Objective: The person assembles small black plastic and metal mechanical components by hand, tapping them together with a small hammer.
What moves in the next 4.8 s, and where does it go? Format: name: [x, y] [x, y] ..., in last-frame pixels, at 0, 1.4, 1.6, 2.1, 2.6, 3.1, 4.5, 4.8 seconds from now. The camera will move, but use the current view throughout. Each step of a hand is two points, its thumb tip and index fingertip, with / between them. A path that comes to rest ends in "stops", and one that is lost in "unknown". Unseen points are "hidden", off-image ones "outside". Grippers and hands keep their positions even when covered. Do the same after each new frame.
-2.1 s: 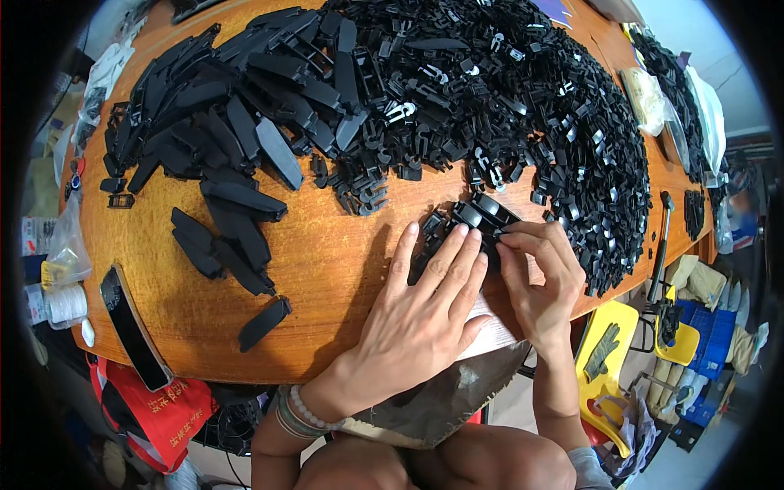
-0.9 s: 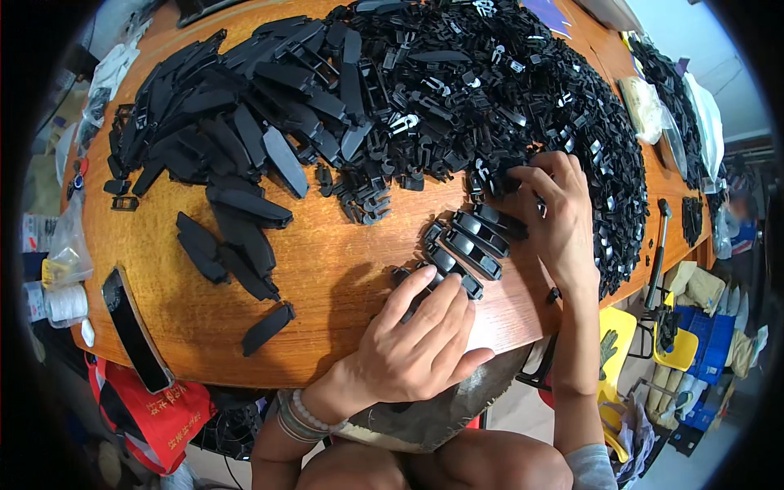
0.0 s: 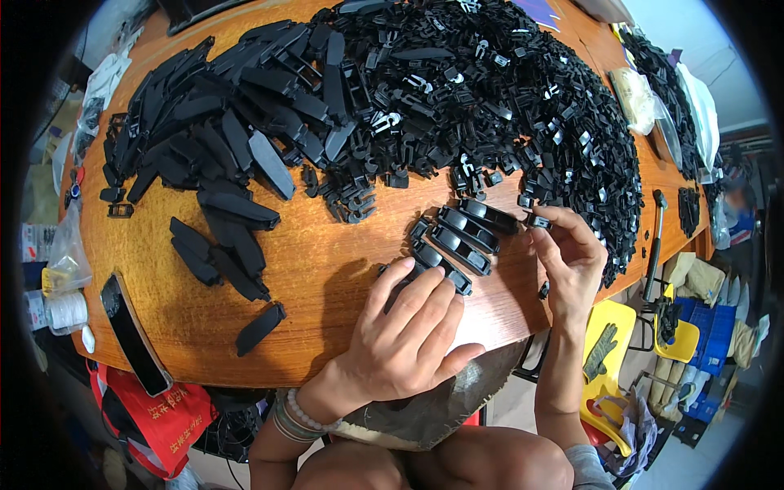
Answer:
long black plastic shell: [260, 328] [260, 328] [260, 328] [260, 328] [289, 335] [460, 357] [400, 349] [396, 341]
small black clip: [538, 222] [500, 221] [500, 222] hidden hidden hidden hidden hidden
right hand: [531, 234]/[530, 212] [511, 232]/[510, 224] [513, 234]/[512, 225] [518, 232]/[517, 221] [439, 323]/[442, 288] [601, 300]/[521, 376] [518, 401]/[446, 394] [526, 407]/[433, 407]

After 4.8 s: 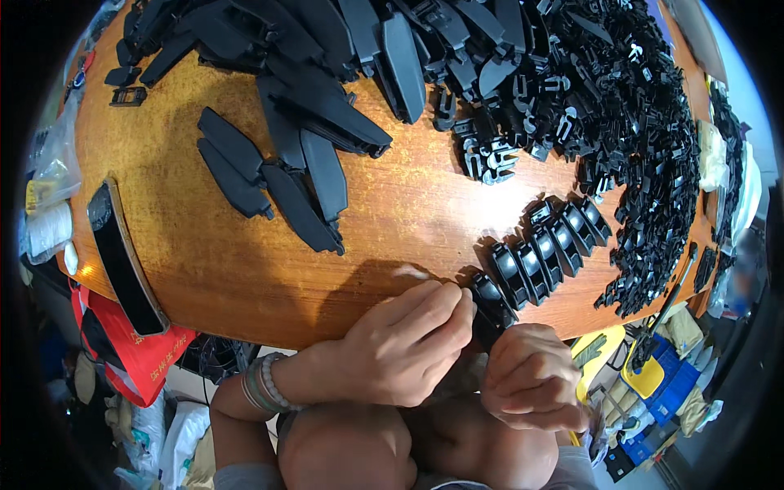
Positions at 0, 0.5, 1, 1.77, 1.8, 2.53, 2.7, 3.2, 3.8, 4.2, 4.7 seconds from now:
long black plastic shell: [492, 334] [498, 335] [524, 329] [523, 323] [529, 329] [569, 306] [560, 302] [560, 297] [573, 276] [589, 270] [600, 255]
left hand: [454, 340]/[454, 315] [452, 343]/[456, 315] [462, 332]/[462, 318] [469, 349]/[476, 316] [472, 354]/[487, 313] [487, 356]/[515, 291] [489, 358]/[513, 289] [509, 362]/[514, 287] [520, 353]/[522, 281] [523, 352]/[529, 281] [545, 349]/[560, 260]
right hand: [601, 427]/[501, 405] [619, 410]/[526, 399] [638, 395]/[547, 391] [637, 399]/[549, 394] [639, 400]/[552, 396] [661, 376]/[584, 371] [657, 366]/[577, 367] [656, 352]/[578, 355] [665, 339]/[588, 341] [675, 334]/[601, 331] [686, 304]/[620, 311]

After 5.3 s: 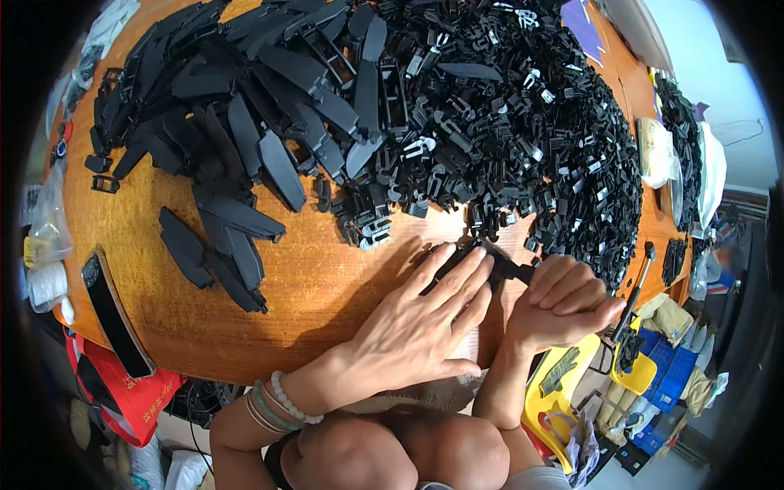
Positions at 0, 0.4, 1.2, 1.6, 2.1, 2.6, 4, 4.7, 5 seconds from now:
row of black buckle assemblies: [478, 265] [478, 265] [429, 294] [416, 371] hidden hidden hidden hidden hidden
long black plastic shell: [526, 274] [516, 281] hidden hidden [445, 422] [368, 356] [397, 324] [413, 340] [415, 341]
small black clip: hidden hidden hidden hidden hidden hidden [464, 296] [437, 326] [435, 330]
left hand: [480, 371]/[478, 291] [480, 372]/[476, 298] [404, 352]/[396, 299] [374, 400]/[386, 382] [430, 437]/[436, 382] [358, 353]/[377, 325] [395, 301]/[427, 289] [415, 340]/[417, 285] [417, 351]/[408, 288]
right hand: [631, 310]/[562, 322] [623, 314]/[550, 326] [496, 274]/[496, 271] [448, 366]/[450, 357] [501, 404]/[436, 421] [491, 267]/[482, 241] [461, 303]/[474, 296] [435, 338]/[450, 334] [436, 344]/[450, 339]

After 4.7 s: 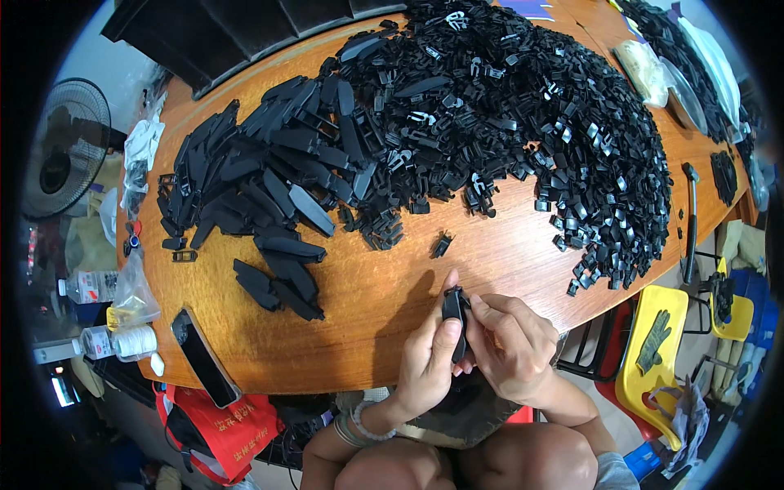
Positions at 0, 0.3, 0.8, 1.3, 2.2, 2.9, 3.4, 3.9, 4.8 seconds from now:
long black plastic shell: [454, 322] [453, 321] [447, 328] [465, 290] [500, 314] stops
pile of small black clips: [496, 122] [496, 122] [496, 122] [496, 122] [504, 122] [505, 132] [501, 131] [506, 131] [482, 139]
left hand: [451, 318]/[450, 274] [455, 327]/[439, 276] [440, 319]/[466, 303] [458, 322]/[455, 284] [452, 308]/[472, 274] [478, 319]/[493, 292] [482, 325]/[494, 298] [478, 327]/[487, 302] [474, 335]/[490, 305]
right hand: [472, 313]/[478, 302] [473, 318]/[478, 307] [470, 340]/[464, 303] [496, 299]/[500, 275] [402, 131]/[408, 102] [489, 143]/[484, 116] [531, 61]/[530, 40] [438, 36]/[445, 25] [472, 16]/[485, 16]

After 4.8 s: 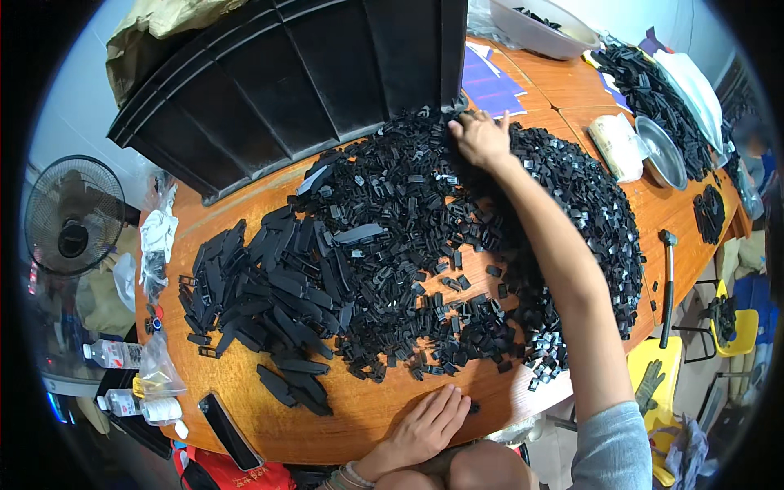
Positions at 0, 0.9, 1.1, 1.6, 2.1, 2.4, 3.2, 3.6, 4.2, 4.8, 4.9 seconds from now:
long black plastic shell: [472, 407] [472, 407] [472, 407] [472, 407] [472, 407] [472, 407] [472, 407] [451, 411] [416, 433] [431, 428] [432, 426]
pile of small black clips: [466, 239] [463, 251] [463, 251] [460, 264] [457, 262] [464, 264] [463, 299] stops
left hand: [453, 421]/[465, 398] [452, 420]/[464, 398] [453, 417]/[464, 394] [461, 412]/[465, 392] [458, 419]/[464, 398] [464, 416]/[468, 397] [458, 421]/[461, 404] [444, 421]/[445, 406] [430, 435]/[411, 423] [417, 431]/[421, 399] [425, 433]/[425, 396]
right hand: [448, 122]/[462, 116] [461, 145]/[459, 133] [448, 173]/[446, 160] [457, 231]/[454, 220] [458, 206]/[442, 188] [461, 191]/[458, 183] [504, 339]/[497, 330] [474, 388]/[471, 381] [472, 390]/[469, 378] [476, 387]/[476, 381] [471, 400]/[477, 397]

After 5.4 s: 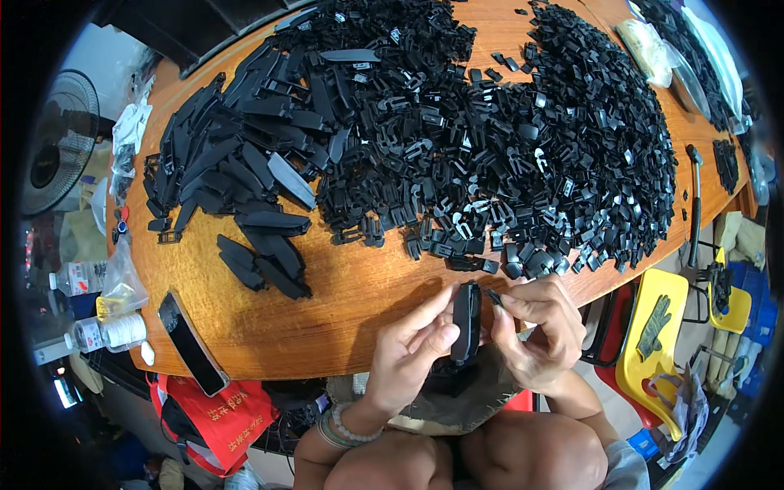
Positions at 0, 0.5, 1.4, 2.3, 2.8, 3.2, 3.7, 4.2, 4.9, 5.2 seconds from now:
long black plastic shell: [466, 322] [464, 310] [460, 286] stops
long black plastic shell: [274, 222] [274, 222] [274, 222] [274, 222] [352, 277] [445, 321] [462, 332] [464, 340] [456, 343] [459, 326]
small black clip: [495, 298] [513, 309] [461, 348] [422, 350] [486, 331] [494, 313] [478, 311] [478, 323] hidden hidden
pile of long black plastic shells: [241, 147] [241, 147] [250, 149] [276, 189] [270, 184] stops
left hand: [459, 332]/[454, 281] [468, 308]/[477, 276] [150, 165]/[141, 157] [249, 191]/[235, 178] [335, 289]/[340, 261] [424, 315]/[453, 289] [455, 337]/[453, 291] [459, 346]/[476, 311] [446, 335]/[473, 332] [351, 263]/[341, 260]
right hand: [492, 306]/[506, 302] [509, 315]/[523, 306] [465, 348]/[473, 345] [433, 353]/[435, 349] [488, 333]/[499, 329] [499, 317]/[509, 313] [481, 321]/[490, 316] [483, 347]/[483, 326] [484, 342]/[472, 312] [489, 338]/[482, 311]

